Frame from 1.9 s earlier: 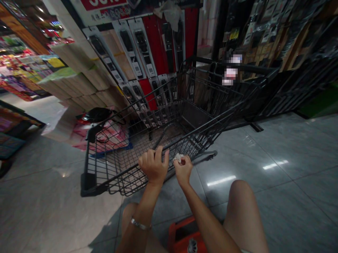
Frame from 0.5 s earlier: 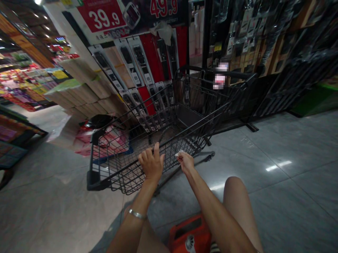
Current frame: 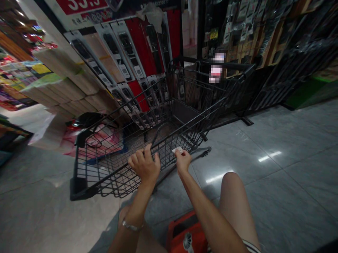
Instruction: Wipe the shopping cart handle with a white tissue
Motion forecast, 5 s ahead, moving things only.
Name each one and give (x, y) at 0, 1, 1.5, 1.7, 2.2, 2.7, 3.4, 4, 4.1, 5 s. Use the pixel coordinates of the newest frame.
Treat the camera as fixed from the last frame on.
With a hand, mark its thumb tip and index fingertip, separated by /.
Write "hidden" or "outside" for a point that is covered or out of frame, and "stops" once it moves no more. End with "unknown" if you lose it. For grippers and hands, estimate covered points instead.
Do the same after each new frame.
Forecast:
white tissue: (177, 150) (180, 162) (178, 155) (178, 155) (180, 150) (180, 148) (177, 157) (184, 153) (182, 154) (185, 143)
left hand: (155, 152)/(149, 145) (154, 154)/(149, 145) (166, 151)/(160, 137) (165, 151)/(161, 137) (165, 146)/(161, 138) stops
right hand: (177, 150)/(177, 150) (178, 162)/(179, 163) (176, 155)/(177, 154) (176, 153)/(177, 152) (178, 147)/(179, 148) (178, 148)/(180, 148) (175, 157)/(175, 157) (183, 155)/(184, 155) (181, 153)/(181, 153) (184, 143)/(185, 144)

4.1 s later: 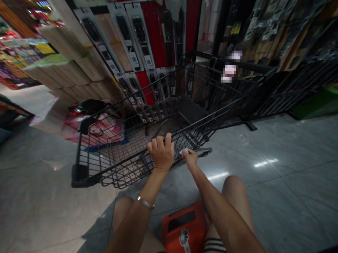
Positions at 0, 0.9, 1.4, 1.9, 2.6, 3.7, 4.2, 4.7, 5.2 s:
white tissue: (184, 152) (190, 141) (189, 144) (184, 153) (188, 149) (194, 139) (194, 138) (191, 142) (190, 146)
left hand: (172, 141)/(168, 134) (171, 142)/(166, 134) (169, 142)/(165, 136) (169, 142)/(164, 137) (168, 141)/(164, 137) (167, 141)/(163, 135) (166, 142)/(162, 136) (165, 144)/(162, 139) (165, 144)/(162, 139)
right hand: (184, 150)/(184, 151) (189, 141)/(190, 142) (188, 145)/(187, 146) (183, 152)/(182, 152) (187, 148)/(186, 149) (194, 138)/(194, 139) (193, 137)/(192, 138) (190, 142)/(191, 144) (188, 145)/(188, 147)

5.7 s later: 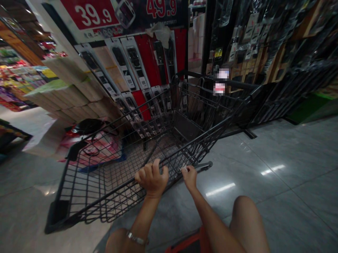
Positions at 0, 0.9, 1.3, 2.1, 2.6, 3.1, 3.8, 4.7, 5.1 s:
white tissue: (185, 169) (189, 166) (193, 159) (188, 168) (189, 168) (183, 172) (179, 178) (187, 174) (185, 173)
left hand: (160, 166)/(158, 161) (162, 166)/(158, 159) (173, 163)/(169, 152) (177, 158)/(172, 151) (176, 161)/(173, 150) (124, 191)/(120, 185) (126, 187)/(121, 191) (130, 184)/(123, 190) (130, 184)/(123, 189)
right hand: (183, 169)/(183, 171) (187, 163)/(187, 164) (191, 158)/(191, 158) (186, 166)/(186, 169) (186, 169)/(187, 170) (180, 172)/(182, 174) (176, 176)/(178, 176) (185, 169)/(186, 171) (182, 168)/(184, 171)

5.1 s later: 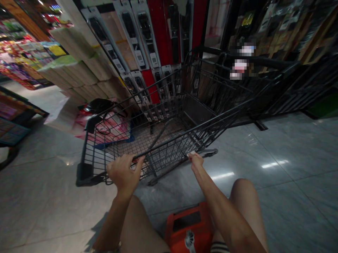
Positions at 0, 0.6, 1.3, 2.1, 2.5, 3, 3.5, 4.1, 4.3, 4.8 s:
white tissue: (191, 155) (196, 154) (195, 152) (197, 154) (200, 150) (204, 146) (194, 153) (189, 152) (187, 155) (182, 160)
left hand: (143, 156)/(136, 160) (163, 152)/(157, 145) (178, 144)/(170, 137) (197, 134)/(187, 133) (196, 133)/(187, 133) (196, 133)/(187, 132) (195, 132)/(187, 132) (179, 145)/(180, 131) (162, 151)/(159, 143) (157, 153)/(148, 156)
right hand: (188, 151)/(190, 153) (193, 153)/(196, 154) (192, 151)/(194, 152) (200, 148)/(200, 148) unknown

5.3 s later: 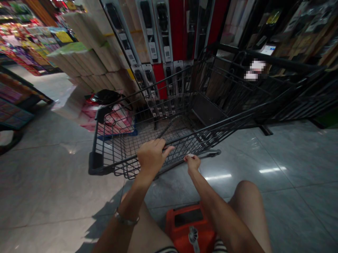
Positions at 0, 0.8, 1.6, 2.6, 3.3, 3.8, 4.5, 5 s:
white tissue: (190, 156) (189, 158) (192, 156) (190, 159) (190, 161) (191, 157) (183, 160) (188, 156)
black wire shopping cart: (178, 120) (185, 120) (185, 120) (183, 124) (184, 126) (183, 127) (180, 127) (183, 126)
left hand: (174, 147)/(163, 150) (180, 146)/(170, 148) (181, 145)/(170, 147) (182, 151)/(171, 154) (182, 151)/(173, 154) (176, 155)/(172, 148) (152, 161)/(150, 157) (152, 162)/(150, 157)
right hand: (185, 154)/(188, 156) (189, 153)/(191, 153) (188, 152)/(190, 155) (187, 160)/(189, 161) (189, 156)/(188, 156) (188, 157)/(192, 156) (180, 159)/(184, 160) (187, 154)/(190, 155)

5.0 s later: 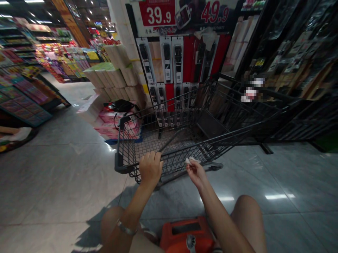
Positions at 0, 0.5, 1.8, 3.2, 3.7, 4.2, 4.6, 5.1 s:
white tissue: (190, 161) (189, 167) (192, 174) hidden (194, 164) (191, 165) (188, 166) (192, 155)
left hand: (161, 161)/(159, 157) (162, 161)/(161, 158) (164, 162)/(163, 160) (166, 163)/(165, 161) (166, 163)/(166, 160) (166, 163)/(165, 161) (167, 163)/(165, 160) (168, 160)/(166, 157)
right hand: (190, 160)/(193, 160) (188, 165)/(192, 165) (193, 172)/(194, 169) unknown

